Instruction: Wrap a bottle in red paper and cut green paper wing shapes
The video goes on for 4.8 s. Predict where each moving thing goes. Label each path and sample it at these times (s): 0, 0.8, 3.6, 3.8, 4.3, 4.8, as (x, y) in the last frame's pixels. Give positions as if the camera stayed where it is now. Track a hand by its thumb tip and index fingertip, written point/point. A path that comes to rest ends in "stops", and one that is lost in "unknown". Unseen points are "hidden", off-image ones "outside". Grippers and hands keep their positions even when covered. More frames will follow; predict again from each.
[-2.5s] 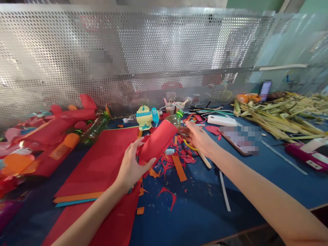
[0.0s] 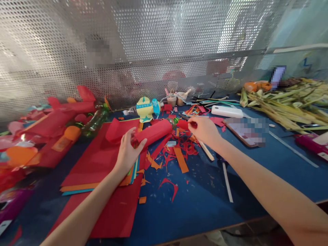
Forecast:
red paper strip: (119, 130) (119, 130) (141, 150) (146, 157) (143, 162) (150, 157)
left hand: (144, 139)/(137, 129) (159, 159)/(161, 154) (146, 162)/(146, 128) (150, 166)/(149, 131) (150, 147)/(154, 141) (140, 141)/(160, 144)
right hand: (190, 125)/(188, 126) (181, 146)/(177, 145) (171, 194)/(153, 198) (167, 166)/(153, 169) (159, 169)/(161, 173) (163, 159)/(167, 165)

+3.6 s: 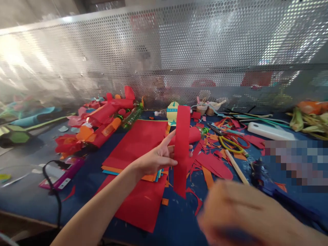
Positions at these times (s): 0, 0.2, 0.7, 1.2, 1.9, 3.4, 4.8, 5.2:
red paper strip: (181, 150) (187, 158) (183, 162) (190, 160) (199, 177) (206, 157) (207, 151) (209, 151)
left hand: (180, 163)/(182, 131) (182, 168)/(183, 133) (185, 150)/(187, 144) (178, 142)/(194, 149) (194, 163)/(186, 175) (202, 174)/(197, 176) (199, 166)/(196, 168) (199, 163)/(197, 171)
right hand: (212, 204)/(194, 201) (201, 174)/(187, 171) (192, 174)/(193, 178) (195, 165)/(198, 172) (198, 158)/(198, 159) (215, 141)/(218, 148) (219, 138)/(222, 144) (220, 137)/(222, 142)

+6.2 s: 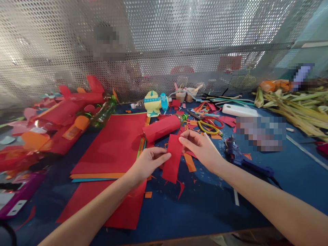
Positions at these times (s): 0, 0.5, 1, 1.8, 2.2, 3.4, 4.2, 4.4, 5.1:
red paper strip: (173, 159) (167, 147) (165, 151) (172, 144) (173, 148) (169, 147) (174, 143) (183, 138) (189, 144)
left hand: (175, 155)/(174, 157) (165, 145)/(166, 145) (165, 144)/(167, 143) (174, 154)/(175, 151) (175, 157)/(177, 155) (170, 149)/(170, 145) (156, 139)/(153, 137) (155, 140)/(150, 139) (161, 142)/(167, 147)
right hand: (178, 138)/(181, 141) (172, 155)/(176, 155) (176, 158)/(166, 155) (174, 147)/(181, 151) (175, 144)/(180, 139) (182, 136)/(176, 138) (186, 137)/(186, 138) (198, 129)/(200, 131) (199, 128)/(200, 128)

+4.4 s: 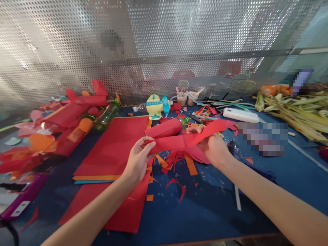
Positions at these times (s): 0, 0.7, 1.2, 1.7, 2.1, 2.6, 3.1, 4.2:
red paper strip: (184, 141) (190, 147) (173, 178) (173, 174) (175, 166) (172, 163) (173, 161) (168, 151)
left hand: (157, 143)/(152, 141) (162, 144)/(169, 149) (178, 170)/(181, 167) (177, 162)/(179, 160) (175, 166)/(176, 156) (174, 162)/(175, 156) (174, 161)/(173, 159) (168, 148)/(167, 148)
right hand: (199, 132)/(201, 134) (200, 131)/(201, 132) (177, 157)/(176, 157) (177, 157)/(176, 156) (180, 144)/(179, 145) (181, 144)/(183, 151) (180, 145)/(184, 151) (207, 127)/(209, 126)

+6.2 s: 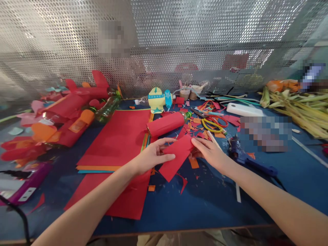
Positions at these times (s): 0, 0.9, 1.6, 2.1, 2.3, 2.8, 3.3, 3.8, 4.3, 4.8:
red paper strip: (177, 156) (177, 151) (170, 141) (167, 155) (168, 164) (179, 151) (184, 153) stops
left hand: (178, 156)/(177, 142) (178, 159)/(178, 146) (151, 136)/(159, 131) (144, 130)/(154, 125) (149, 133)/(159, 124) (175, 152)/(176, 153) (184, 194)/(184, 191) (184, 187)/(184, 191) (184, 188)/(188, 193) (185, 188)/(187, 192)
right hand: (191, 139)/(186, 148) (191, 141)/(192, 136) (186, 156)/(189, 157) (188, 179)/(173, 173) (192, 192)/(167, 186) (186, 182)/(182, 183) (195, 191)/(193, 191) (190, 188)/(193, 191) (190, 189)/(191, 188) (192, 194)/(192, 192)

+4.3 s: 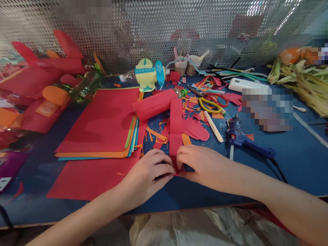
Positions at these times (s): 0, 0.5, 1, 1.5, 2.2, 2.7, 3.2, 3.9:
red paper strip: (176, 135) (175, 136) (176, 134) (176, 134) (177, 134) (178, 134) (162, 152) (182, 137)
left hand: (173, 173)/(177, 178) (174, 174)/(176, 178) (173, 173)/(175, 177) (173, 172)/(175, 176) (171, 169)/(174, 173) (172, 171)/(175, 176) (144, 150)/(142, 150) (171, 144)/(174, 132)
right hand: (179, 174)/(180, 173) (181, 178)/(181, 176) (180, 174)/(182, 174) (180, 172)/(182, 173) (181, 170)/(184, 172) (182, 177)/(181, 174) (179, 153)/(171, 152) (181, 139)/(180, 141)

